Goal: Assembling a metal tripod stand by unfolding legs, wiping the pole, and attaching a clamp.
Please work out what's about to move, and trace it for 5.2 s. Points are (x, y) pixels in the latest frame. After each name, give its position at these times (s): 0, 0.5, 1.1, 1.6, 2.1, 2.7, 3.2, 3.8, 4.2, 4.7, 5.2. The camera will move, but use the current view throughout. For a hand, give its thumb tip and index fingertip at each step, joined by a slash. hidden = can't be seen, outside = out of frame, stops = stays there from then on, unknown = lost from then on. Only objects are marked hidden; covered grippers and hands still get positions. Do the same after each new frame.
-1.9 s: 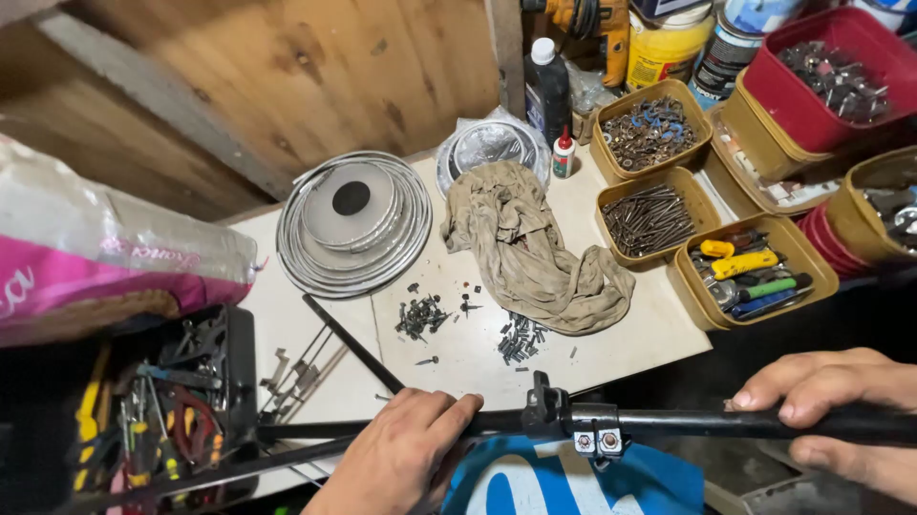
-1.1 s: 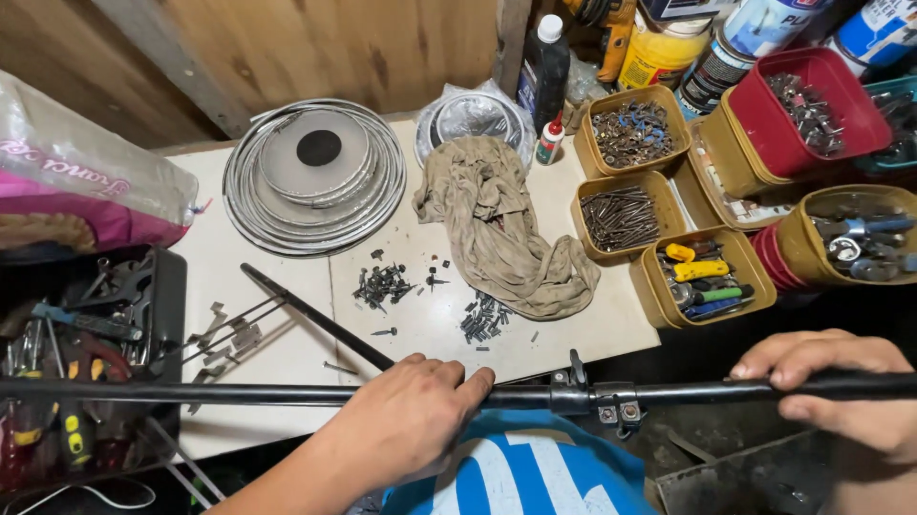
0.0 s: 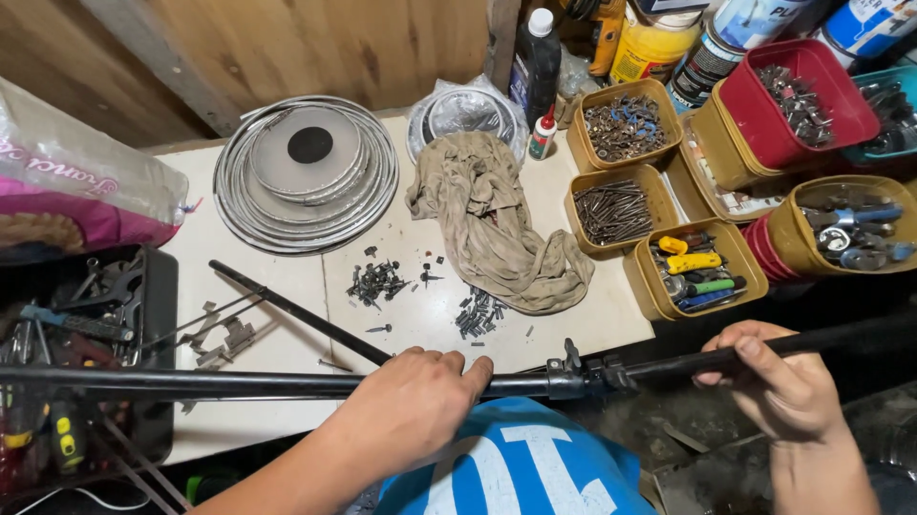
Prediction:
black metal tripod stand: (521, 385) (514, 367) (523, 381) (538, 388) (546, 390) (546, 393) (548, 388) (550, 390) (558, 400) (561, 411) (559, 410)
left hand: (481, 439)/(474, 378) (445, 398)/(473, 354) (459, 412)/(473, 372) (456, 410)/(495, 367) (472, 426)/(498, 380) (473, 415)/(512, 363) (484, 395)/(487, 394) (483, 393)/(486, 392) (482, 406)/(503, 381) (490, 413)/(505, 388) (488, 412)/(503, 388)
right hand: (745, 343)/(726, 344) (747, 397)/(745, 374) (763, 394)/(758, 376) (714, 393)/(710, 382) (688, 399)/(659, 371) (651, 389)/(638, 379) (643, 355)/(648, 383) (643, 364)/(656, 394) (666, 472)/(666, 390) (638, 461)/(649, 410) (630, 459)/(642, 412)

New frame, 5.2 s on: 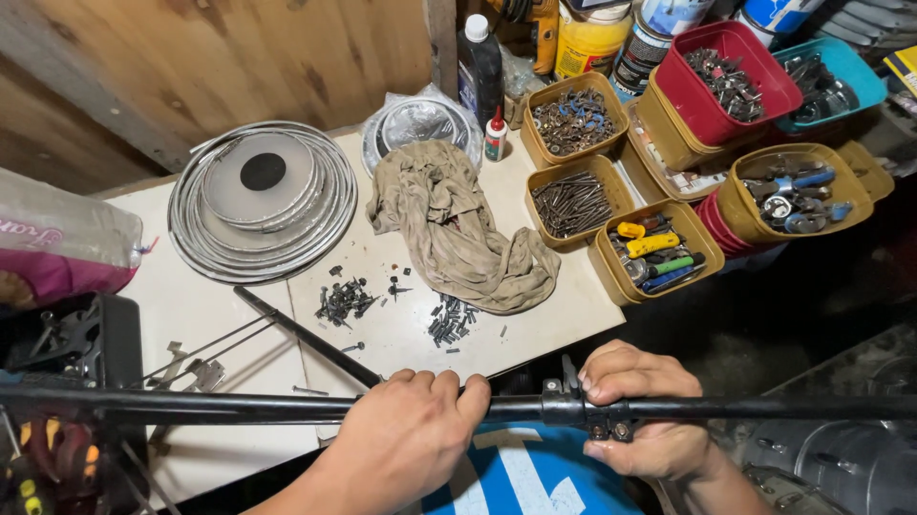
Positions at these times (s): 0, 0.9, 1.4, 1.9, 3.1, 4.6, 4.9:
right hand: (584, 449)/(592, 401) (585, 440)/(589, 382) (581, 440)/(587, 391) (579, 437)/(585, 384) (578, 437)/(582, 378) (578, 438)/(582, 378) (593, 438)/(587, 370)

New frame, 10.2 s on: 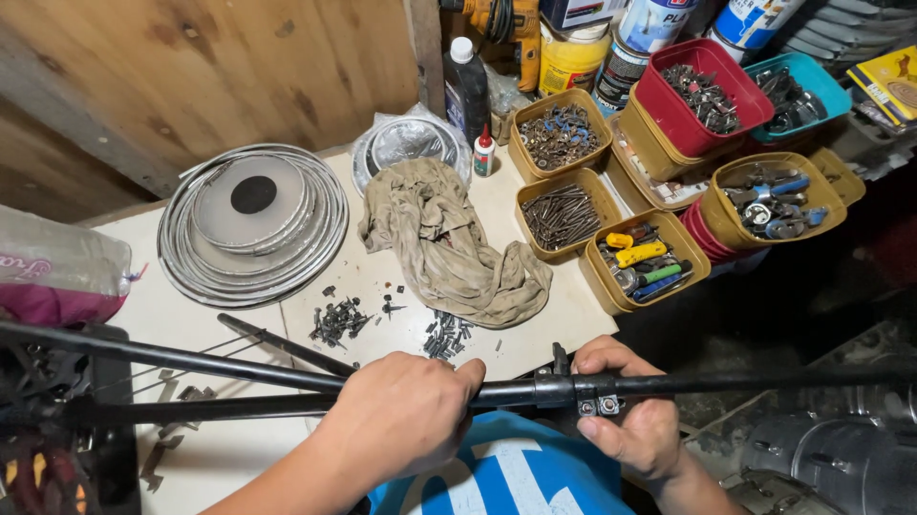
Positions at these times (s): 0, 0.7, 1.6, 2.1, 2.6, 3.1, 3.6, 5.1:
black metal tripod stand: (509, 392) (507, 396) (503, 390) (502, 389) (502, 391) (501, 395) (500, 387) (491, 287)
left hand: (442, 413)/(452, 389) (443, 412)/(450, 395) (438, 411)/(448, 390) (437, 410)/(447, 389) (438, 411)/(447, 390) (435, 414)/(445, 393) (436, 407)/(447, 383) (445, 297)/(450, 290)
right hand: (587, 421)/(583, 374) (586, 427)/(582, 378) (579, 422)/(578, 369) (578, 422)/(576, 367) (578, 424)/(574, 369) (575, 428)/(574, 374) (587, 431)/(580, 353) (508, 275)/(502, 262)

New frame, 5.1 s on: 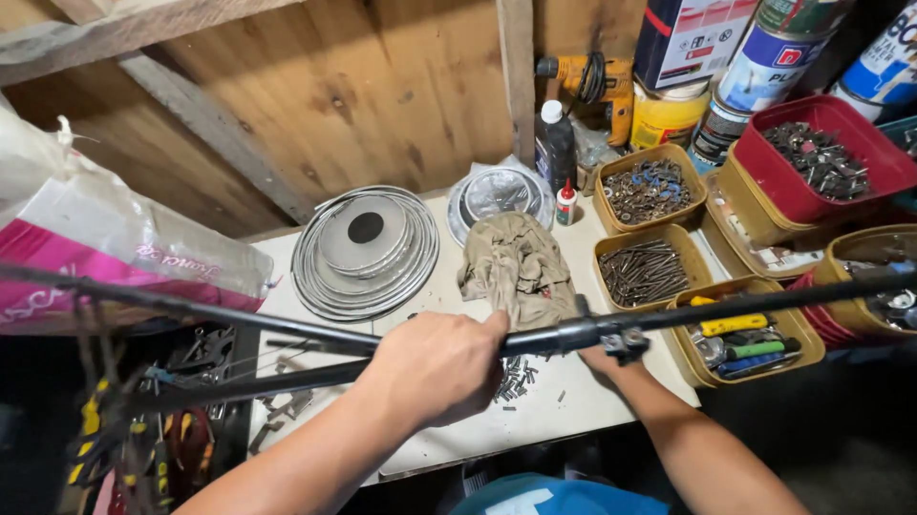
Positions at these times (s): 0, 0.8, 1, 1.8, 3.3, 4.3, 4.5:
black metal tripod stand: (530, 342) (508, 352) (503, 351) (511, 362) (492, 351) (505, 390) (505, 400)
beige cloth rag: (519, 275) (547, 298) (557, 301) (562, 374) (609, 353) (579, 342) (579, 342)
left hand: (484, 344)/(493, 338) (452, 365)/(456, 358) (456, 364)/(458, 350) (470, 376)/(471, 354) (448, 373)/(456, 348) (453, 400)/(475, 369) (469, 423)/(479, 389)
right hand: (576, 328)/(573, 314) (621, 330)/(608, 329) (649, 347)/(648, 363) (557, 360)/(557, 329) (662, 345)/(666, 332) (600, 414)/(589, 369) (596, 413)/(588, 377)

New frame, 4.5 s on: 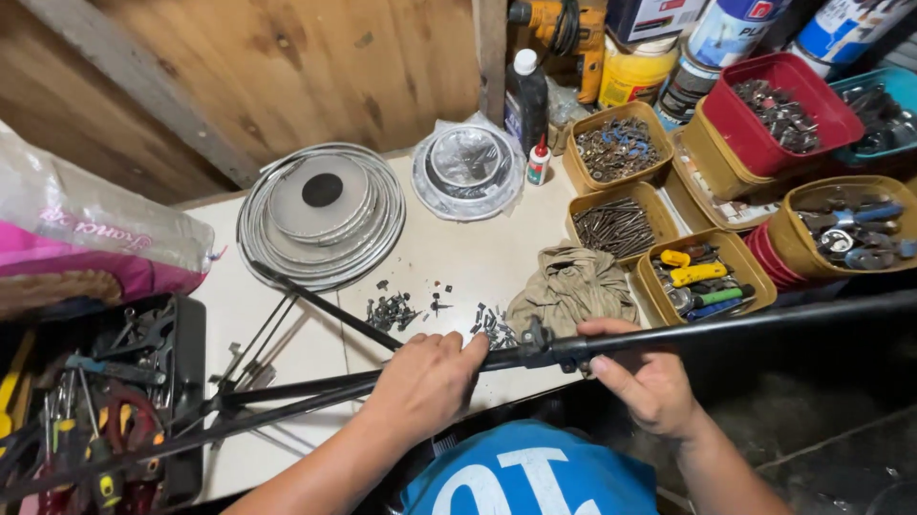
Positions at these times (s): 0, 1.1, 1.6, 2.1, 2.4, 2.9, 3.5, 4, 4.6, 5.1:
black metal tripod stand: (503, 358) (510, 314) (481, 318) (485, 312) (492, 316) (563, 318) (559, 318) (525, 320) (533, 315) (527, 311)
left hand: (466, 385)/(475, 350) (460, 317)/(464, 321) (431, 313)/(448, 291) (442, 324)/(465, 296) (443, 337)/(471, 306) (507, 343)/(529, 317) (514, 321)/(536, 302) (504, 334)/(514, 295) (525, 327)/(523, 301) (524, 322)/(522, 295)
right hand: (597, 362)/(586, 328) (612, 315)/(599, 289) (562, 329)/(547, 311) (570, 320)/(555, 304) (587, 323)/(574, 303) (666, 317)/(633, 309) (654, 324)/(637, 301) (616, 338)/(598, 315) (601, 318)/(601, 309) (596, 310)/(591, 305)

